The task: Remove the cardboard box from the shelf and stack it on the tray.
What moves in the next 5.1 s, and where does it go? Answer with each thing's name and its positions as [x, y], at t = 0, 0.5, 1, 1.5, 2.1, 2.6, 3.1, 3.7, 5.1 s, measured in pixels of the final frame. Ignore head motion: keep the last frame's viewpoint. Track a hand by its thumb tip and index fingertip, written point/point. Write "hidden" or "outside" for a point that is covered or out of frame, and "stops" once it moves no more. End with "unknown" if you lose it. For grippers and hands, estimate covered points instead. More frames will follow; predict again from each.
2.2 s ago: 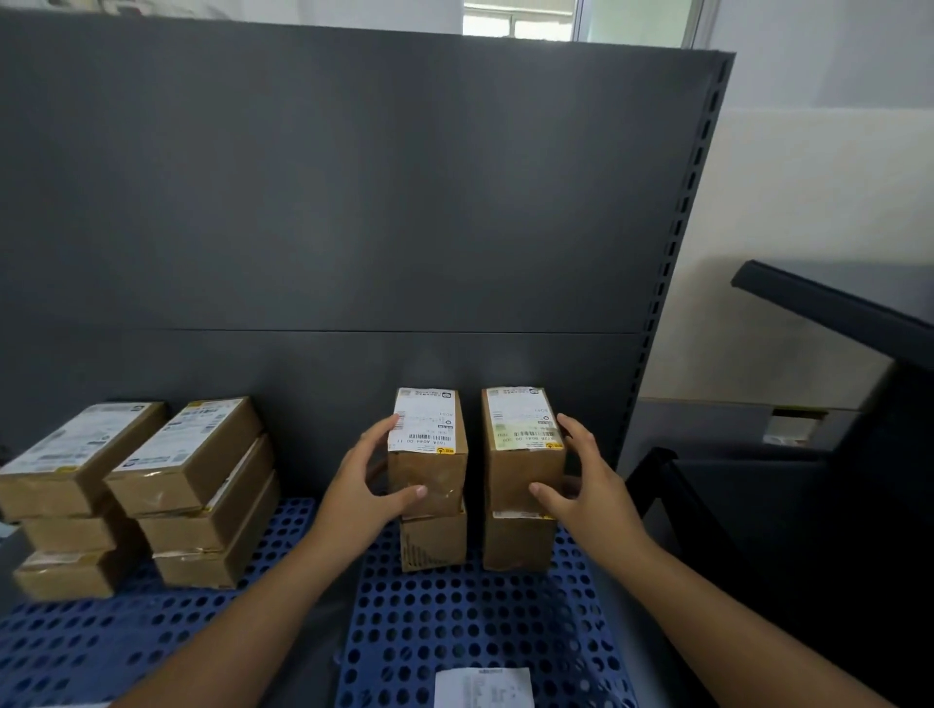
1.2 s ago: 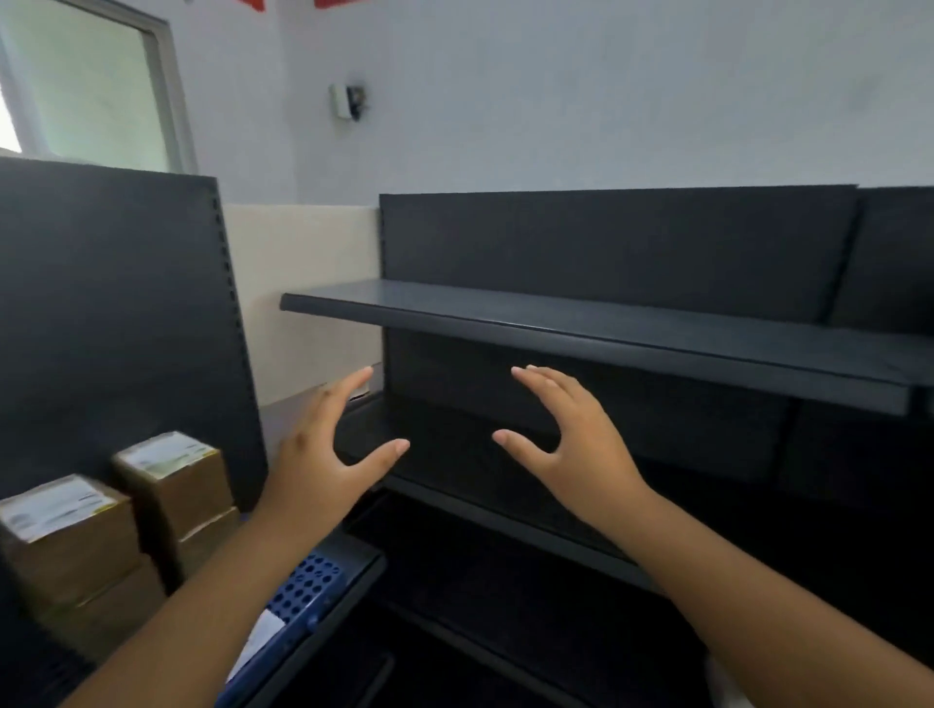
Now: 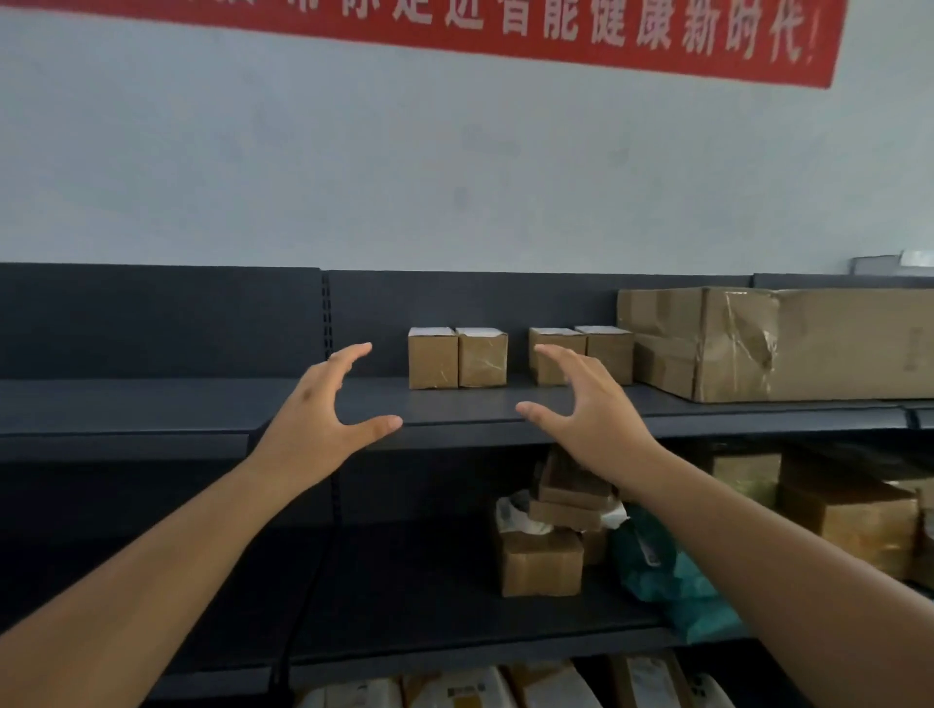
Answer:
small cardboard box with white label: [432, 359] [432, 359] [432, 357] [430, 330] [137, 370] hidden hidden outside hidden
small cardboard box with white label: [482, 358] [482, 358] [478, 355] [484, 324] [298, 353] outside outside outside outside
left hand: [397, 418]/[370, 343] [438, 360]/[423, 308] [438, 366]/[428, 331] [432, 356]/[418, 309] [144, 423]/[95, 343] unknown
right hand: [520, 401]/[537, 341] [489, 352]/[500, 308] [475, 363]/[478, 330] [479, 346]/[482, 304] [288, 395]/[290, 323] outside outside outside outside

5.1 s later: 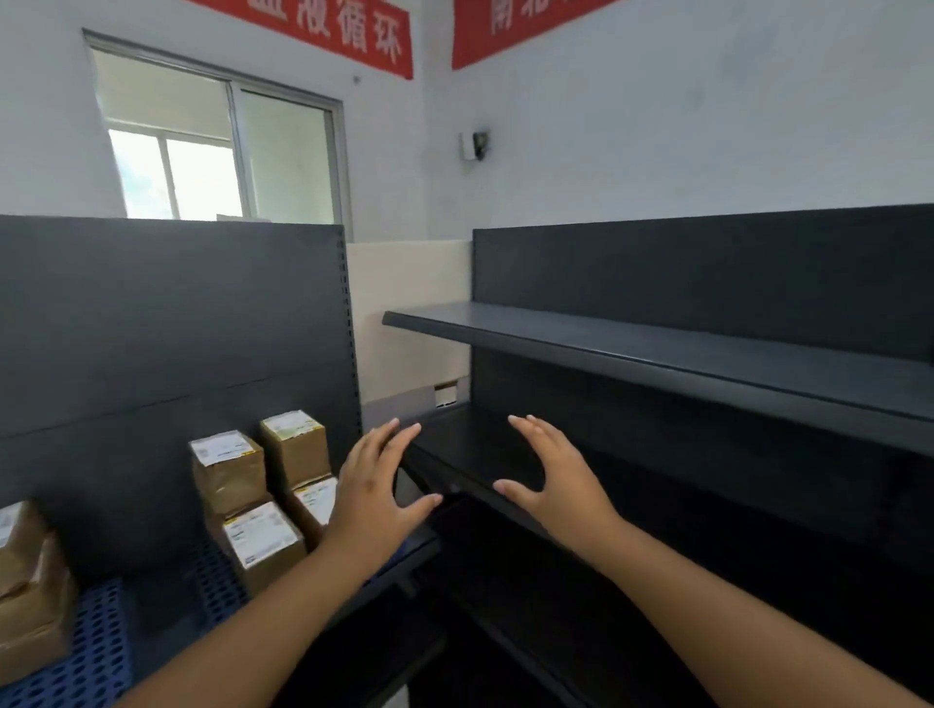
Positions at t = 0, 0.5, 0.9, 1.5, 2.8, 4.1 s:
small cardboard box with white label: outside outside outside outside outside [231, 555]
small cardboard box with white label: outside outside outside outside outside [390, 477]
left hand: [438, 496]/[415, 427] [926, 541]/[862, 420] outside outside outside [251, 597]/[197, 529]
right hand: [495, 482]/[512, 413] outside unknown

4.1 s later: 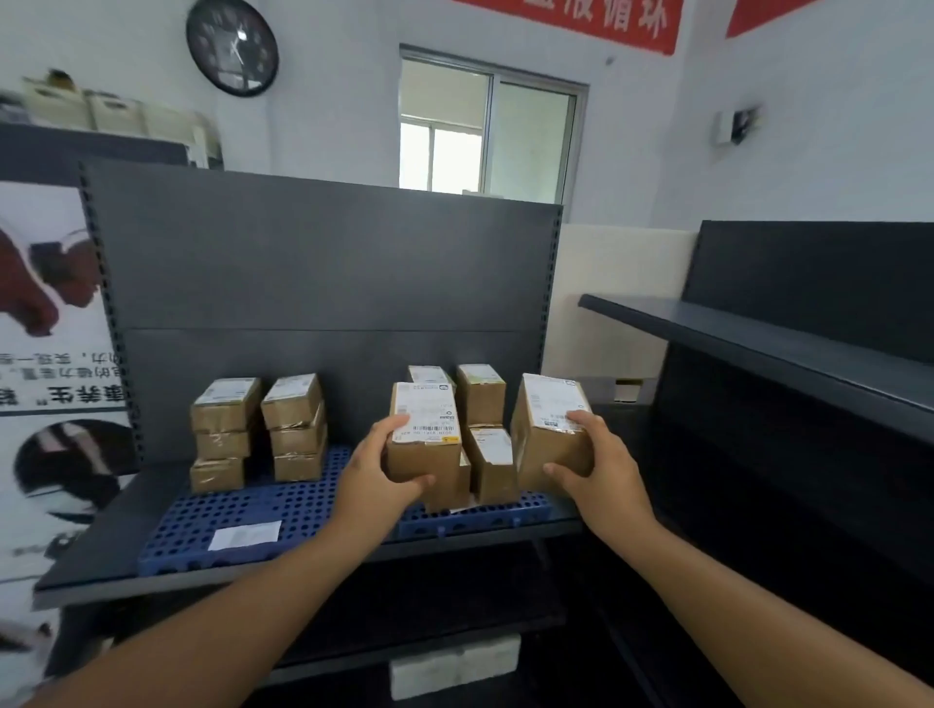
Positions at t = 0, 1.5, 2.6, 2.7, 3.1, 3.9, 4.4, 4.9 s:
small cardboard box with white label: [425, 442] [456, 420] stops
small cardboard box with white label: [553, 431] [497, 423] [495, 427] [496, 428] [496, 422] stops
left hand: [430, 479]/[408, 416] [452, 456]/[439, 413] [443, 398]/[428, 378] [444, 396]/[431, 376] [442, 389]/[428, 372] [357, 408]/[341, 375] [192, 435]/[171, 400] [225, 455]/[199, 418]
right hand: [547, 465]/[569, 411] [507, 451]/[521, 410] [498, 396]/[493, 372] [496, 396]/[491, 374] [498, 389]/[496, 363] [440, 371]/[436, 340] [317, 410]/[324, 364] [288, 452]/[306, 407]

